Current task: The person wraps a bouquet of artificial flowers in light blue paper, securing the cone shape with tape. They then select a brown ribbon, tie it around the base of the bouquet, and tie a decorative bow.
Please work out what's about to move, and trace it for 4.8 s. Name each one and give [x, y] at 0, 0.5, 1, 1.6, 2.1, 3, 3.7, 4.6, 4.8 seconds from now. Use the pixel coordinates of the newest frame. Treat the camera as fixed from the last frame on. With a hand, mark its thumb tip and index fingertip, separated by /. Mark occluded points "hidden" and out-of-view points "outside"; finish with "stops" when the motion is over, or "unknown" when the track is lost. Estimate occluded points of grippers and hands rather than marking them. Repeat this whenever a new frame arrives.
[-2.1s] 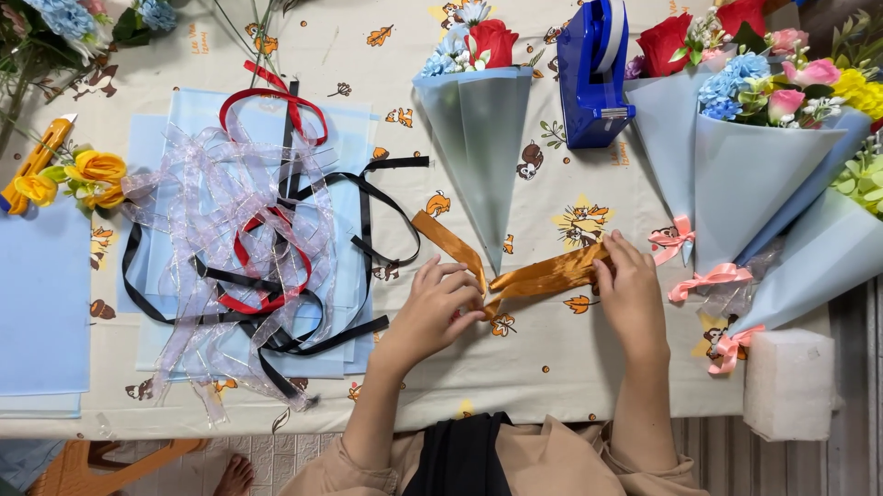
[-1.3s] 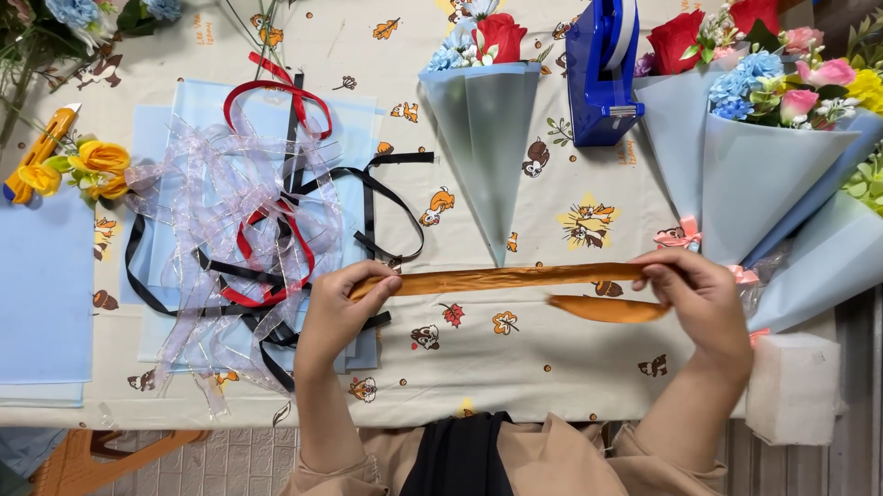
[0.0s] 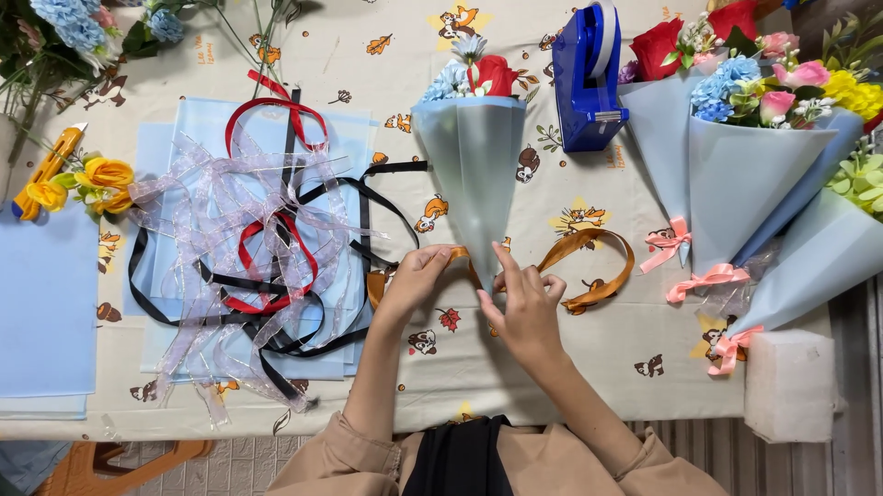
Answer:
golden brown satin ribbon: [476, 280] [507, 277] [509, 259] [512, 262] [511, 243] [518, 258] [517, 187] [515, 268] [515, 266]
left hand: [450, 249]/[467, 247] [422, 257]/[436, 250] [415, 247]/[411, 243] [420, 219]/[428, 191] [489, 228]/[510, 206] [468, 158]/[470, 166] [528, 220]/[515, 187] [507, 213]/[503, 189] [520, 227]/[516, 183]
right hand: [484, 291]/[497, 245] [528, 281]/[534, 269] [558, 245]/[556, 236] [601, 244]/[590, 213] [548, 237]/[551, 203] [614, 197]/[611, 178] [532, 178]/[527, 205] [534, 178]/[537, 175] [537, 169]/[534, 174]

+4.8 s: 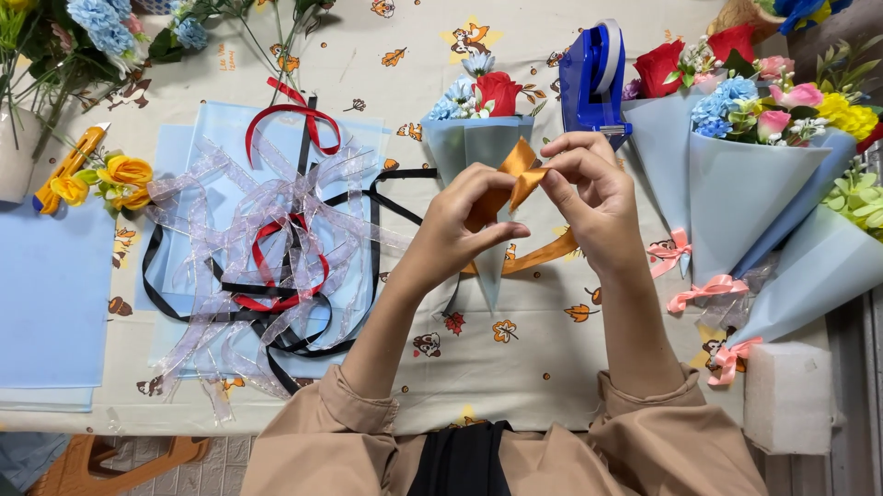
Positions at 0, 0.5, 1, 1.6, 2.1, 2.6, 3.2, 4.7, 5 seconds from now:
golden brown satin ribbon: [521, 262] [519, 263] [518, 263] [520, 221] [488, 209] [534, 204] [495, 236] [491, 259] [503, 262]
light blue cone bouquet with red rose and blue flowers: [479, 152] [479, 152] [479, 152] [479, 152] [479, 152] [479, 152] [479, 152] [479, 173] [490, 172]
left hand: [527, 224]/[524, 183] [488, 207]/[492, 211] [479, 206]/[472, 162] [511, 180]/[533, 184] [489, 157]/[514, 176] [529, 205]/[527, 202] [390, 222]/[418, 233] [450, 259]/[466, 258] [482, 270]/[488, 266]
right hand: [544, 170]/[541, 175] [595, 153]/[591, 170] [596, 159]/[582, 165] [533, 175]/[529, 155] [511, 244]/[502, 243] [515, 219]/[525, 213] [614, 214]/[600, 198] [541, 244]/[530, 247] [517, 261]/[517, 249]

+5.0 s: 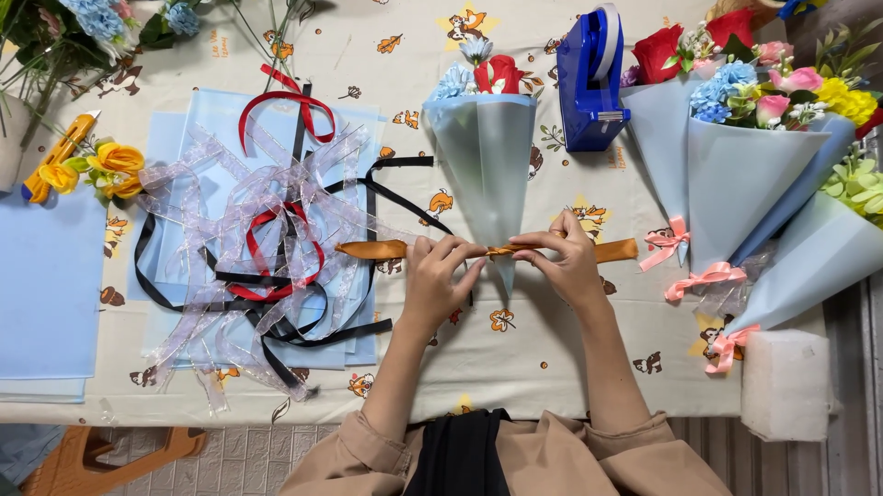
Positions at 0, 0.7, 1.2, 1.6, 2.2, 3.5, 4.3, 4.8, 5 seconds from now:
golden brown satin ribbon: [499, 249] [505, 250] [505, 253] [502, 250] [505, 243] [505, 218] stops
light blue cone bouquet with red rose and blue flowers: [484, 146] [486, 135] [483, 135] [483, 134] [482, 131] [488, 87] [485, 73] [484, 64] [485, 59]
left hand: [478, 258]/[484, 253] [486, 256]/[483, 258] [483, 260]/[478, 262] [481, 251]/[474, 255] [476, 244]/[474, 245] [496, 226]/[491, 213] [491, 222]/[490, 216] [484, 220]/[484, 221] [485, 221]/[486, 222]
right hand: [514, 248]/[514, 236] [536, 237]/[536, 235] [535, 235]/[537, 235] [525, 240]/[527, 244] [532, 231]/[534, 241] [527, 210]/[533, 219] [514, 218]/[510, 206] [528, 203]/[517, 209] [530, 201]/[521, 207]

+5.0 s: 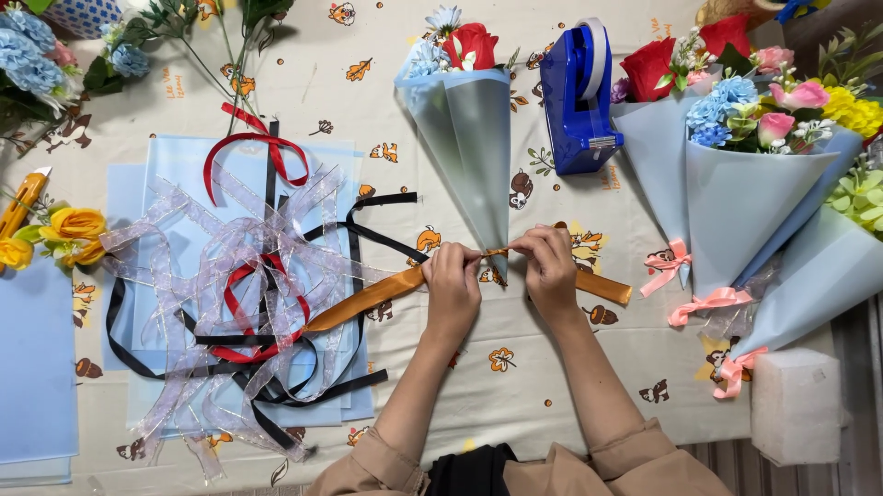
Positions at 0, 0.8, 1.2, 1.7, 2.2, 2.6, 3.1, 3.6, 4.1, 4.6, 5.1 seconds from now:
golden brown satin ribbon: [494, 252] [495, 249] [498, 242] [495, 237] [497, 257] [504, 255] [512, 251] [513, 252] [506, 257] [496, 266] [501, 265]
left hand: [476, 260]/[477, 261] [473, 260]/[473, 260] [474, 261]/[474, 261] [472, 262]/[475, 257] [473, 265]/[485, 264] [501, 262]/[495, 269] [509, 262]/[500, 276] [501, 258]/[495, 257] [493, 267]/[491, 260] [472, 285]/[465, 279] [487, 278]/[500, 282]
right hand: [522, 239]/[513, 247] [529, 233]/[518, 245] [538, 213]/[524, 228] [536, 204]/[525, 215] [504, 260]/[506, 248] [508, 243]/[521, 251] [518, 230]/[528, 244] [527, 236]/[531, 241] [537, 239]/[511, 252] [532, 244]/[509, 259] [528, 242]/[511, 257]

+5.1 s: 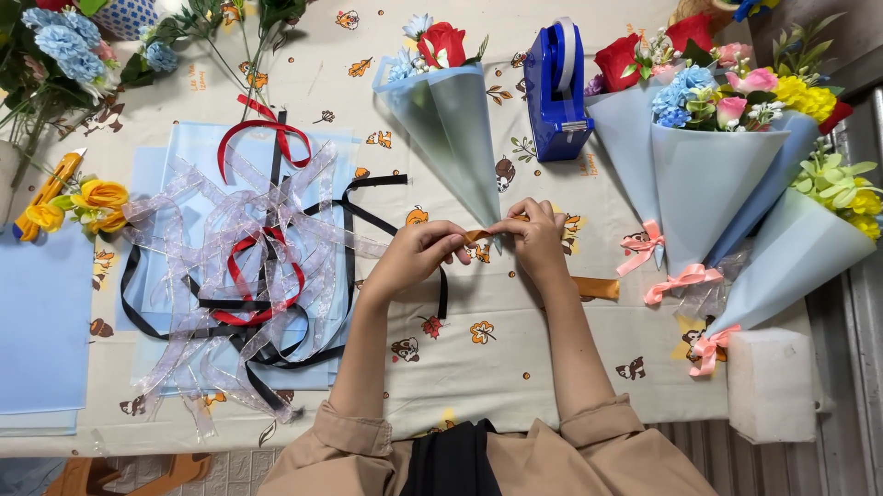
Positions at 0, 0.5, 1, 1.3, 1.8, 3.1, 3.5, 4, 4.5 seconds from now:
golden brown satin ribbon: [480, 236] [480, 226] [500, 223] [495, 216] [485, 204] [484, 208] [490, 207] [489, 213] [480, 215]
light blue cone bouquet with red rose and blue flowers: [446, 117] [445, 113] [438, 111] [435, 109] [430, 105] [424, 104] stops
left hand: [462, 238]/[474, 243] [463, 193]/[473, 194] [469, 198]/[484, 194] [512, 232]/[497, 202] [490, 207]/[497, 205] [484, 210]/[470, 199] [485, 206]/[483, 196] [486, 216]/[474, 208] [484, 210]/[463, 218]
right hand: [509, 220]/[493, 234] [505, 222]/[494, 235] [512, 213]/[515, 204] [495, 205]/[493, 197] [485, 204]/[494, 170] [492, 209]/[495, 196] [506, 206]/[504, 194] [497, 220]/[499, 195] [483, 225]/[485, 201]

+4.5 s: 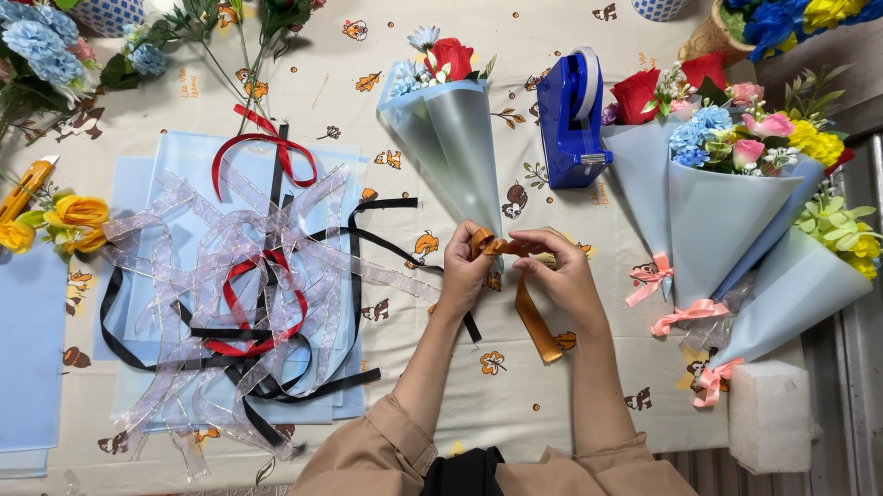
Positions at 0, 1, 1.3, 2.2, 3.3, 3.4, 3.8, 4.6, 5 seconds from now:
left hand: [504, 240]/[482, 247] [502, 249]/[495, 235] [483, 237]/[483, 235] [516, 256]/[502, 223] [507, 238]/[494, 243] [509, 237]/[497, 242] [505, 239]/[491, 244] [507, 251]/[497, 251] [520, 257]/[508, 256]
right hand: [508, 260]/[510, 235] [517, 246]/[517, 241] [502, 252]/[499, 240] [500, 244]/[505, 246] [522, 234]/[521, 238] [527, 237]/[522, 243] [513, 259]/[505, 267] [518, 258]/[518, 253] [525, 245]/[529, 248]

